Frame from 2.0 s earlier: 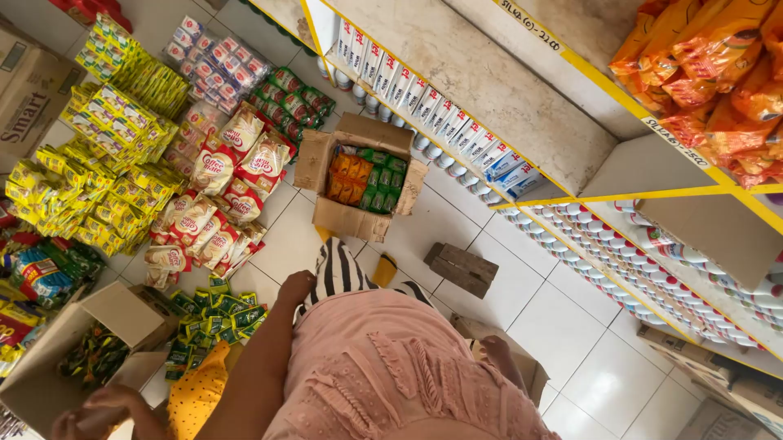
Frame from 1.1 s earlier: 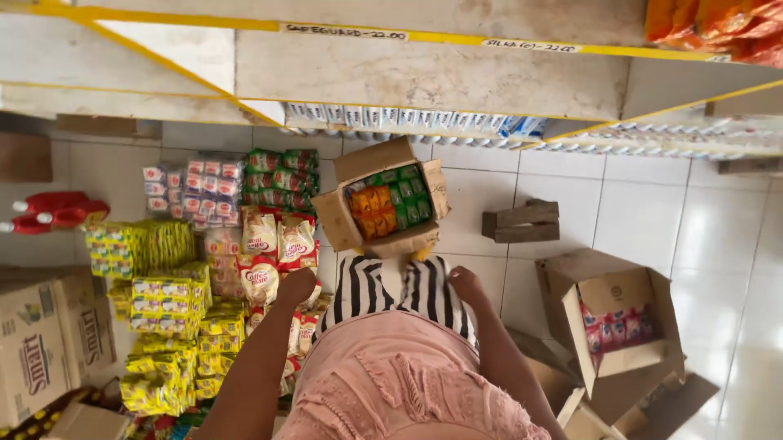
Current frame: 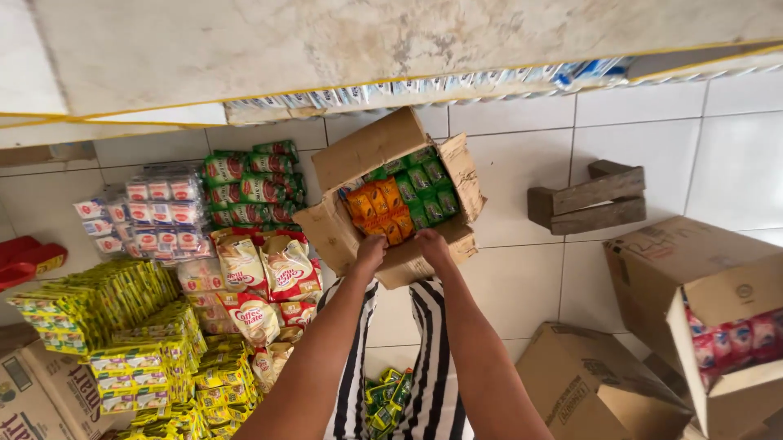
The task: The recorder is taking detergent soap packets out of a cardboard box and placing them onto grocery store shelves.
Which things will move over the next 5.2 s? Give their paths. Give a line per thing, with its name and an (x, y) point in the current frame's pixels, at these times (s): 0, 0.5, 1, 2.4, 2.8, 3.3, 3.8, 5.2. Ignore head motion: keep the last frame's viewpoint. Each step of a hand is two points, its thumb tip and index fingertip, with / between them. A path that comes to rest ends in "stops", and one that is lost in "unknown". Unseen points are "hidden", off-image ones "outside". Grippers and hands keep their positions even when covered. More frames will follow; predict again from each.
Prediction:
bunch of orange soap packets: (379, 211) (369, 203) (374, 204) (382, 265) (376, 269) (388, 291) (609, 319) hidden
left hand: (385, 236)/(389, 237) (377, 211)/(385, 216) (376, 214)/(389, 215) (375, 266)/(382, 257) (362, 298)/(367, 278) outside/(346, 374) unknown
right hand: (416, 237)/(416, 236) (401, 218)/(399, 218) (402, 214)/(404, 211) (390, 312)/(393, 282) (372, 351)/(371, 309) outside/(382, 430) unknown

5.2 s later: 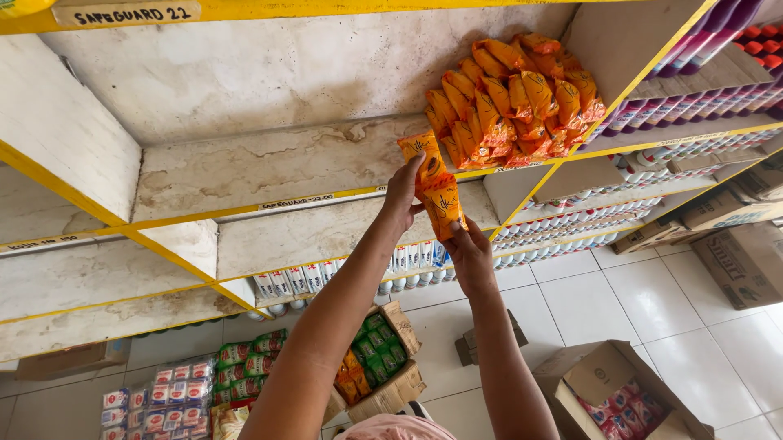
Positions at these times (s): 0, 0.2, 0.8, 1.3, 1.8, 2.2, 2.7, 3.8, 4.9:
bunch of orange soap packets: (433, 183) (432, 183) (435, 154) (436, 128) (434, 121) (434, 121) (424, 121) hidden hidden
left hand: (421, 155)/(429, 165) (421, 155)/(428, 164) (424, 124)/(432, 138) (426, 103)/(431, 118) (419, 100)/(423, 109) (410, 93)/(412, 98) (409, 115)/(401, 110) (280, 311)/(276, 304) (242, 365)/(242, 357)
right hand: (459, 223)/(452, 210) (458, 223)/(451, 211) (458, 188)/(448, 181) (458, 155)/(449, 155) (455, 154)/(458, 159) (448, 150)/(454, 159) (448, 155)/(454, 159) (293, 318)/(289, 315) (265, 366)/(260, 361)

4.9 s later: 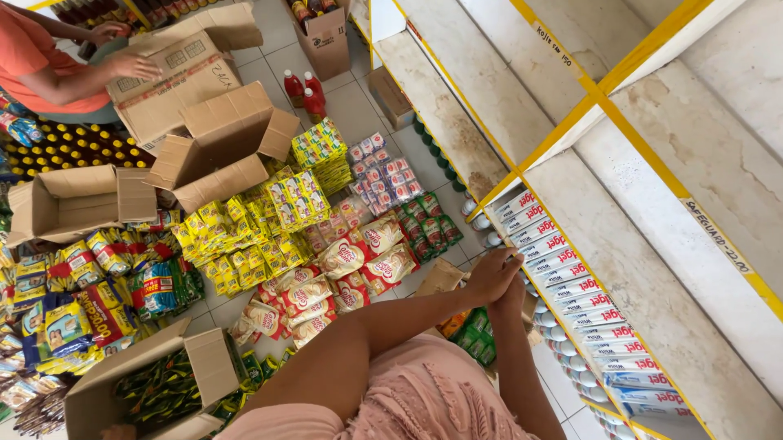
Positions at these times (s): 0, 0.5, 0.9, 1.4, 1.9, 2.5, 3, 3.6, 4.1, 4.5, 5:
left hand: (520, 258)/(514, 251) (518, 263)/(512, 254) (516, 264)/(511, 258) (515, 260)/(514, 258) (520, 278)/(519, 284) (500, 304)/(491, 309) (541, 430)/(525, 430) outside outside outside (522, 425)/(516, 419)
right hand: (499, 267)/(497, 259) (490, 272)/(493, 260) (504, 271)/(495, 258) (505, 267)/(498, 257) (515, 281)/(507, 274) (537, 378)/(533, 376) outside outside outside outside outside

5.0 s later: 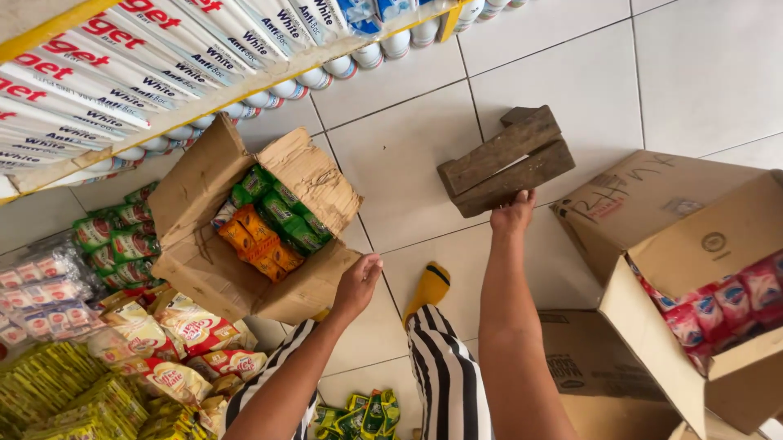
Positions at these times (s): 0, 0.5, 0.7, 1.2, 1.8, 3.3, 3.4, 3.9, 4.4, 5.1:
open cardboard box of soap packets: (259, 224) (259, 224) (259, 224) (259, 224) (296, 237) (401, 160) (408, 163) (457, 180) stops
small wooden stool: (507, 161) (469, 163) (441, 165) (436, 167) (436, 167) hidden hidden hidden hidden hidden
bunch of orange soap packets: (259, 243) (259, 243) (259, 243) (259, 243) (259, 243) (259, 243) (259, 243) (259, 243) (438, 211) (448, 206)
left hand: (381, 263)/(378, 258) (375, 259)/(373, 254) (364, 259)/(364, 255) (246, 281)/(202, 289) (239, 292)/(239, 292) (407, 255)/(412, 259) (415, 255)/(421, 259) (424, 244)/(427, 249) (412, 235)/(411, 223) (419, 242)/(417, 231)
right hand: (524, 190)/(529, 181) (488, 179)/(497, 166) (460, 179)/(468, 162) (332, 198)/(353, 160) (346, 223)/(343, 206) (468, 98)/(465, 79) (475, 100)/(473, 79) (466, 199)/(465, 187) (460, 226)/(461, 203) (454, 222)/(474, 196)

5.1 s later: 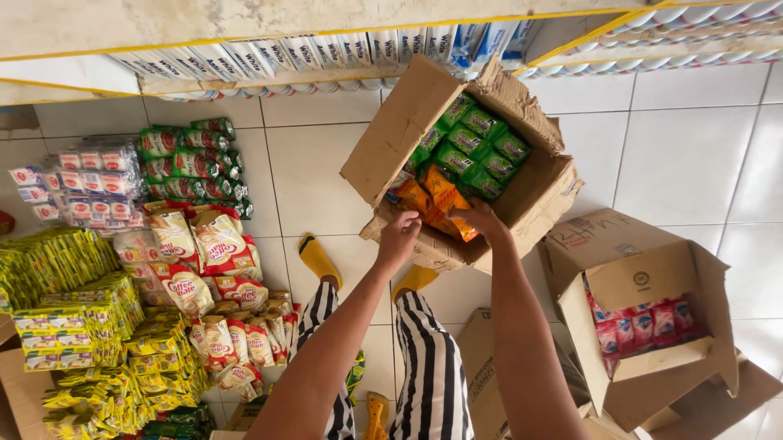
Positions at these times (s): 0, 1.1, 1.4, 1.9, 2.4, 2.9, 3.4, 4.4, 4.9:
bunch of orange soap packets: (438, 203) (350, 278) (302, 307) (206, 346) (71, 237) hidden hidden hidden hidden
left hand: (418, 221)/(418, 213) (296, 228)/(346, 209) (244, 272)/(269, 223) outside/(156, 230) unknown
right hand: (447, 213)/(466, 199) (330, 361)/(354, 297) (275, 399)/(319, 338) outside/(276, 405) unknown

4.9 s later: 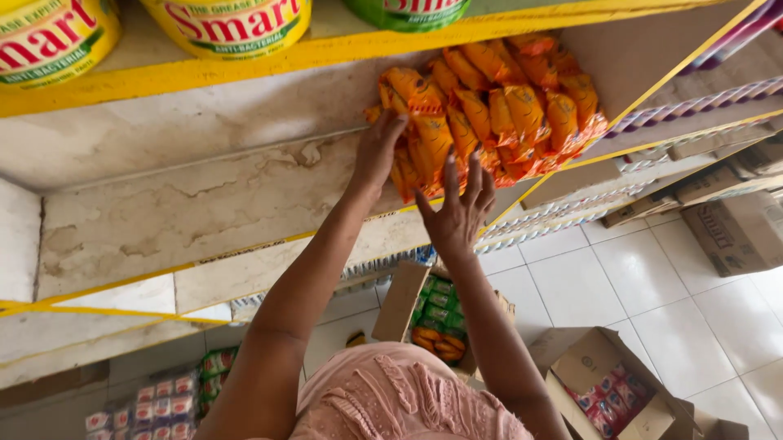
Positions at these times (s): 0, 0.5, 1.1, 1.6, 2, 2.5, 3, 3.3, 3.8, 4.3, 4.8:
bunch of orange soap packets: (420, 122) (414, 124) (405, 120) (444, 170) hidden hidden hidden hidden hidden hidden hidden
bunch of orange soap packets: (437, 343) (437, 343) (437, 343) (437, 343) (437, 343) (437, 343) (437, 343) (442, 353) (433, 359) (457, 350) (457, 356)
left hand: (397, 119)/(399, 111) (394, 128)/(372, 112) (377, 152)/(368, 131) (471, 262)/(467, 253) (479, 332)/(475, 335) (461, 362)/(459, 368) (457, 345)/(457, 352) (454, 364)/(449, 369) (446, 375)/(441, 378) (460, 331)/(468, 342) (479, 344)/(479, 351)
right hand: (418, 195)/(451, 160) (397, 197)/(436, 160) (413, 212)/(454, 182) (530, 307)/(528, 299) (538, 359)/(529, 357) (509, 370)/(502, 370) (483, 360)/(483, 350) (471, 354)/(467, 339) (457, 351)/(462, 341) (466, 355)/(475, 341) (479, 390)/(485, 356)

